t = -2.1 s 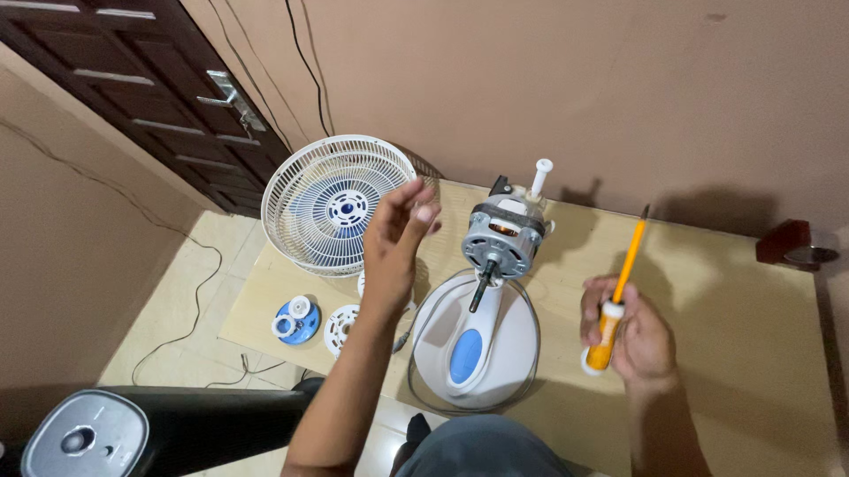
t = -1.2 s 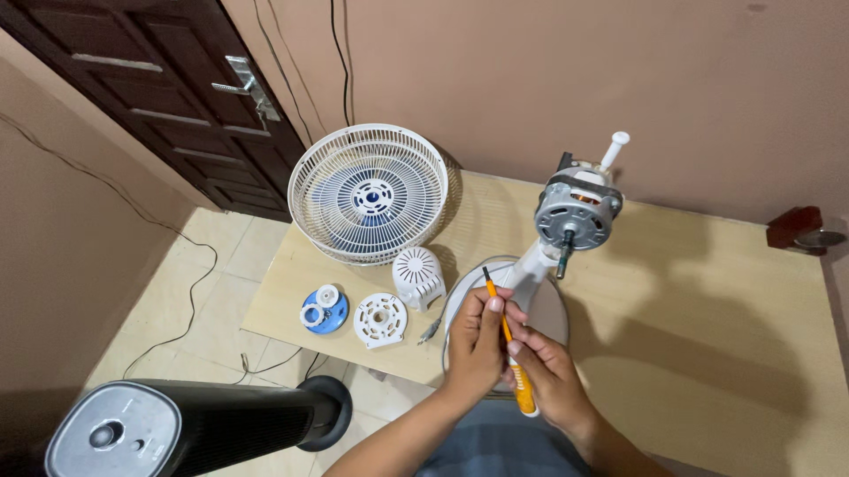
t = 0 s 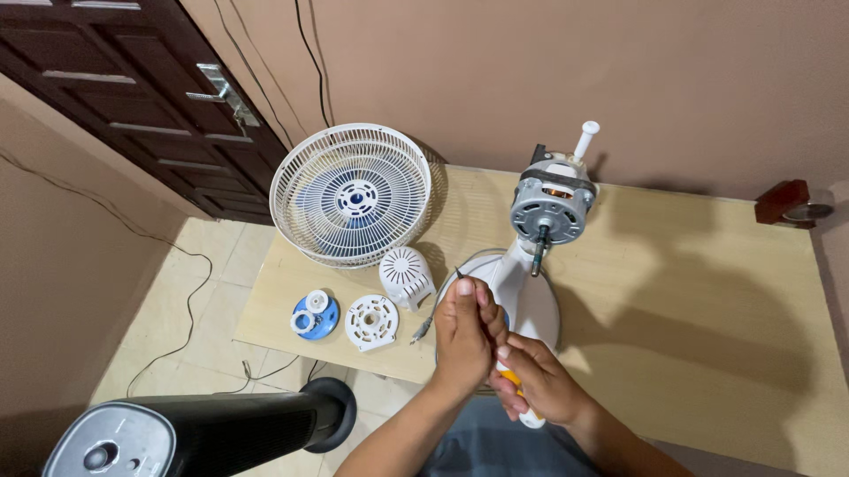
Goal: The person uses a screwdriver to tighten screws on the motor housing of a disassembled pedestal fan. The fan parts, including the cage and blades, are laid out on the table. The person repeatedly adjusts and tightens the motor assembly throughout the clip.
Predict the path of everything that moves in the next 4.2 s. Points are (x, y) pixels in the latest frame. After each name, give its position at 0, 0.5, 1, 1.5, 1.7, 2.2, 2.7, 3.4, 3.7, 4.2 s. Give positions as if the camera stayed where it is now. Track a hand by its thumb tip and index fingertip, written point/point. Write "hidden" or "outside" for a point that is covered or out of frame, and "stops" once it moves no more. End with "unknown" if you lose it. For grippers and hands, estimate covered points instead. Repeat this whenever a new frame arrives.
orange and white screwdriver: (504, 368) (514, 381) (509, 405) (540, 366) (529, 374) (512, 348) (512, 353) (521, 356) (526, 346) (542, 344)
left hand: (464, 282)/(483, 304) (508, 401)/(516, 359) (501, 421)/(479, 411) (462, 307)/(481, 306) (441, 272)/(458, 266) (468, 278)/(484, 276) (486, 303)/(509, 304) (506, 305)/(526, 297) (501, 275)/(511, 253) (535, 245)/(532, 220)
right hand: (501, 347)/(490, 361) (521, 388)/(523, 403) (527, 417)/(529, 416) (529, 365)/(512, 339) (523, 348)/(501, 324) (515, 349)/(496, 344) (511, 354)/(486, 338) (521, 346)/(502, 342) (523, 343)/(508, 342) (541, 347)/(528, 339)

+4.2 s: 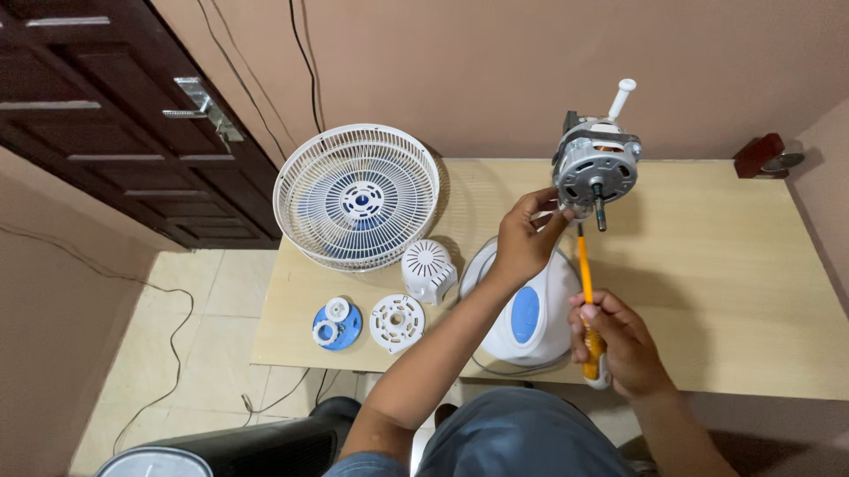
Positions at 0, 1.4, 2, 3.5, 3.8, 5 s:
orange and white screwdriver: (589, 307) (646, 216) (621, 168) (597, 157) (593, 155) (590, 159)
left hand: (569, 213)/(561, 190) (566, 212)/(575, 169) (563, 211)/(568, 178) (561, 213)/(559, 206) stops
right hand: (589, 310)/(573, 305) (634, 211)/(634, 201) (600, 178)/(608, 153) (580, 164)/(578, 155) (582, 170)/(574, 152) (577, 161)/(576, 160)

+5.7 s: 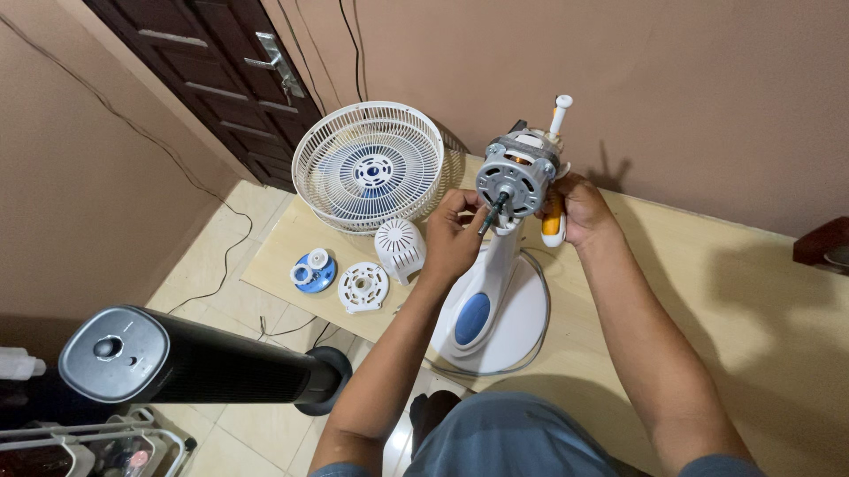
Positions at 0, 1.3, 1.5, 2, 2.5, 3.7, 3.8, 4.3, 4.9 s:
orange and white screwdriver: (553, 205) (556, 196) (560, 188) (563, 176) (562, 177) (569, 181) (569, 180) (567, 190) (576, 265)
left hand: (488, 207)/(487, 206) (491, 208)/(492, 203) (488, 209)/(487, 200) (493, 214)/(493, 204) (489, 215)/(491, 204) (484, 218)/(486, 206) (485, 217)/(487, 206) (496, 226)/(484, 198) (536, 234)/(522, 214)
right hand: (552, 172)/(545, 178) (551, 180)/(547, 182) (551, 182)/(547, 179) (543, 184)/(541, 181) (541, 183)/(541, 182) (550, 195)/(549, 187) (547, 191)/(546, 183) (548, 195)/(549, 188) (576, 267)/(564, 249)

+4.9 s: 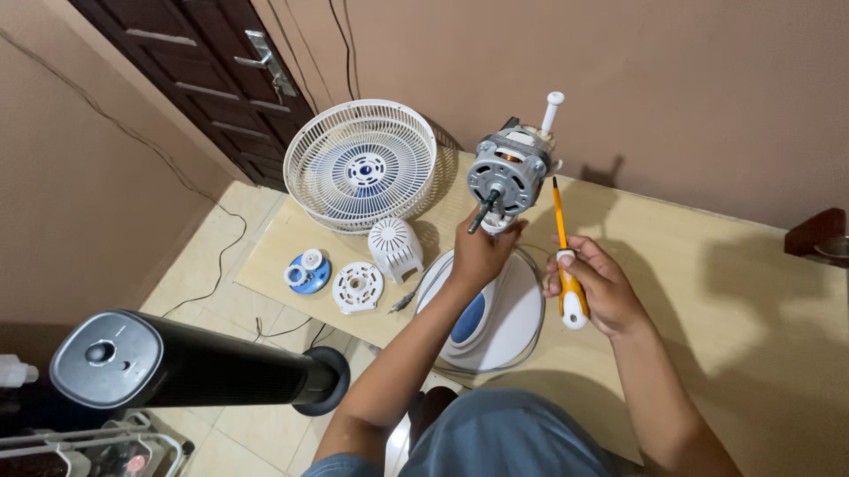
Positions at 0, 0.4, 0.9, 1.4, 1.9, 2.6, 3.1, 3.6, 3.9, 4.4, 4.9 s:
orange and white screwdriver: (565, 257) (580, 294) (558, 317) (537, 331) (523, 315) (540, 315) (551, 319) (559, 317) (556, 314) (547, 313) (553, 309)
white fan stand with exposed motor: (499, 220) (507, 214) (524, 215) (520, 225) stops
left hand: (525, 227)/(511, 208) (531, 225)/(525, 213) (535, 241)/(541, 222) (530, 248)/(531, 234) (505, 250)/(504, 201) (510, 257)/(500, 219) (520, 250)/(513, 222) (520, 252)/(513, 223) (518, 246)/(512, 215) stops
right hand: (565, 259)/(554, 241) (581, 297)/(567, 275) (560, 320)/(544, 296) (539, 334)/(523, 311) (528, 315)/(511, 295) (548, 317)/(530, 296) (561, 321)/(538, 301) (570, 319)/(546, 300) (570, 318)/(543, 299) (550, 317)/(535, 294) (549, 315)/(542, 287)

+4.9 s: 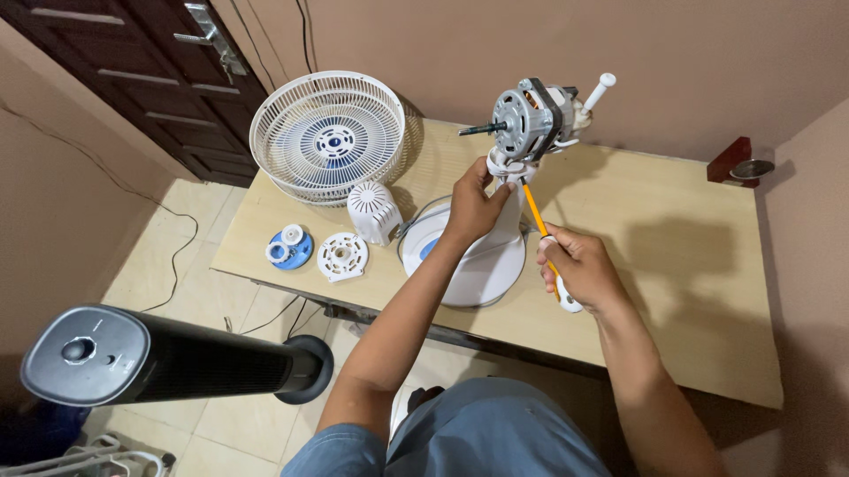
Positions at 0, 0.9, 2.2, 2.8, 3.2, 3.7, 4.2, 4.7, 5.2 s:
orange and white screwdriver: (547, 241) (543, 241) (526, 242) stops
left hand: (511, 185)/(506, 161) (510, 185)/(503, 167) (499, 175)/(494, 143) (498, 176)/(493, 144) (500, 176)/(493, 143) (500, 176)/(492, 142) (499, 174)/(492, 140) (498, 186)/(478, 159) (521, 202)/(515, 206)
right hand: (545, 246)/(534, 225) (535, 249)/(532, 230) (534, 251)/(515, 230) (544, 249)/(518, 231) (545, 247)/(516, 228) (547, 245)/(515, 227) (546, 243)/(516, 225) (522, 257)/(526, 226) (566, 255)/(529, 256)

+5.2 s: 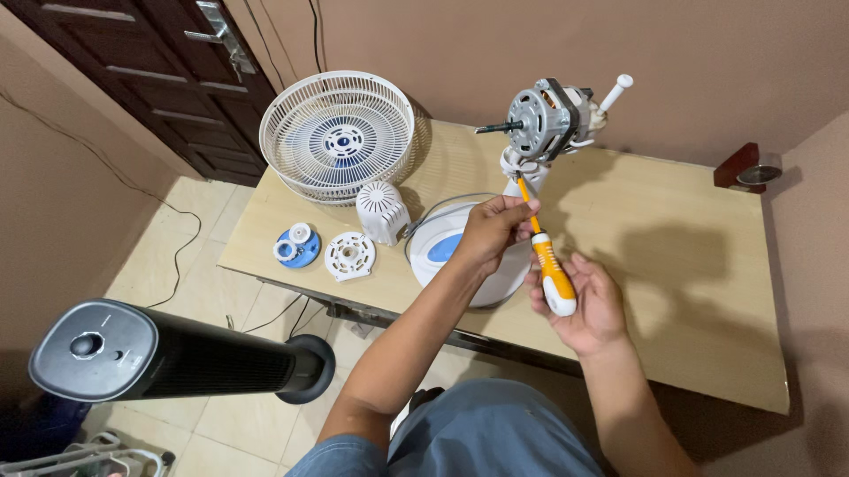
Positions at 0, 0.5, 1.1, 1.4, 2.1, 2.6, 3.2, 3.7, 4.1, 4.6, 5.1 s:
left hand: (533, 206)/(527, 210) (531, 211)/(534, 213) (529, 215)/(533, 212) (533, 216)/(527, 214) (524, 202)/(520, 187) stops
right hand: (578, 259)/(540, 260) (536, 277)/(557, 255) (551, 287)/(530, 288) (523, 293)/(536, 285) (555, 287)/(535, 290) (562, 286)/(532, 293) (564, 287)/(532, 294) (573, 284)/(533, 296) (575, 283)/(537, 297) (575, 281)/(534, 292) (564, 285)/(533, 293)

